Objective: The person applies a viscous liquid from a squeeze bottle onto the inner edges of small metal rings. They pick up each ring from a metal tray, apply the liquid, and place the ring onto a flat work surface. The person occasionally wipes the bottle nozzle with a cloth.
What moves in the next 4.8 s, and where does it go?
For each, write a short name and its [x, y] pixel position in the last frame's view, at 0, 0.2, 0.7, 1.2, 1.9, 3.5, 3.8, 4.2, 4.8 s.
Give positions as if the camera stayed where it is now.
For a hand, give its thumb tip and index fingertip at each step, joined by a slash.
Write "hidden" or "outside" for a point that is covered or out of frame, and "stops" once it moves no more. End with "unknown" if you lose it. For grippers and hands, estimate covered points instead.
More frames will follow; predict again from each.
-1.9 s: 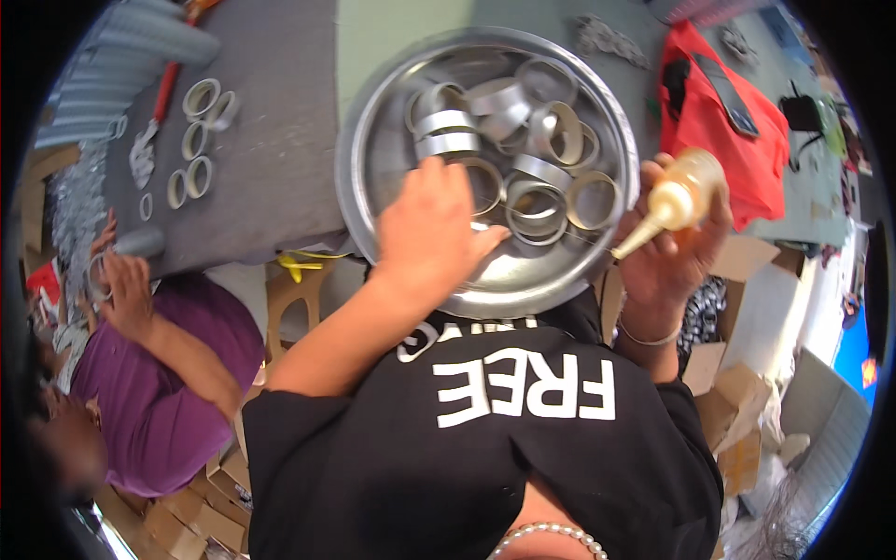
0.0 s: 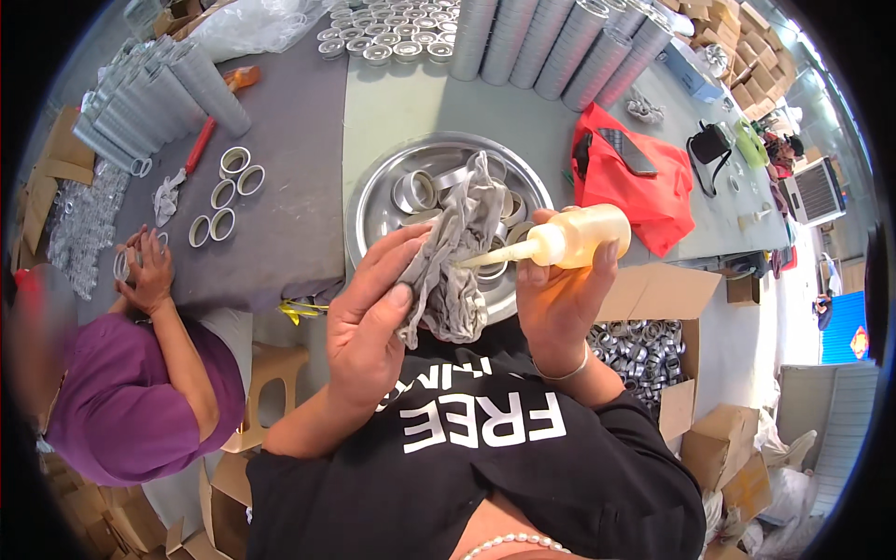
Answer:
squeeze bottle of yellow liquid: [577, 237] [578, 240] [576, 243] [558, 239] [574, 237] [494, 290] [497, 281] [476, 313] [478, 310]
crumpled grey cloth: [455, 259] [457, 255] [455, 240] [448, 275] [351, 215] [378, 252] [397, 231] [417, 221] [447, 257]
left hand: [394, 295]/[420, 236] [414, 303]/[425, 244] [424, 286]/[425, 244] [433, 276]/[430, 267] [329, 224]/[332, 213] [341, 244]/[345, 241] [360, 261]/[351, 215] [387, 255]/[386, 212] [430, 271]/[437, 238]
right hand: [619, 237]/[570, 206] [622, 245]/[574, 208] [607, 263]/[577, 208] [567, 264]/[559, 203] [588, 253]/[566, 218] [520, 302]/[492, 280] [526, 290]/[488, 274] [481, 344]/[464, 291] [468, 342]/[460, 291]

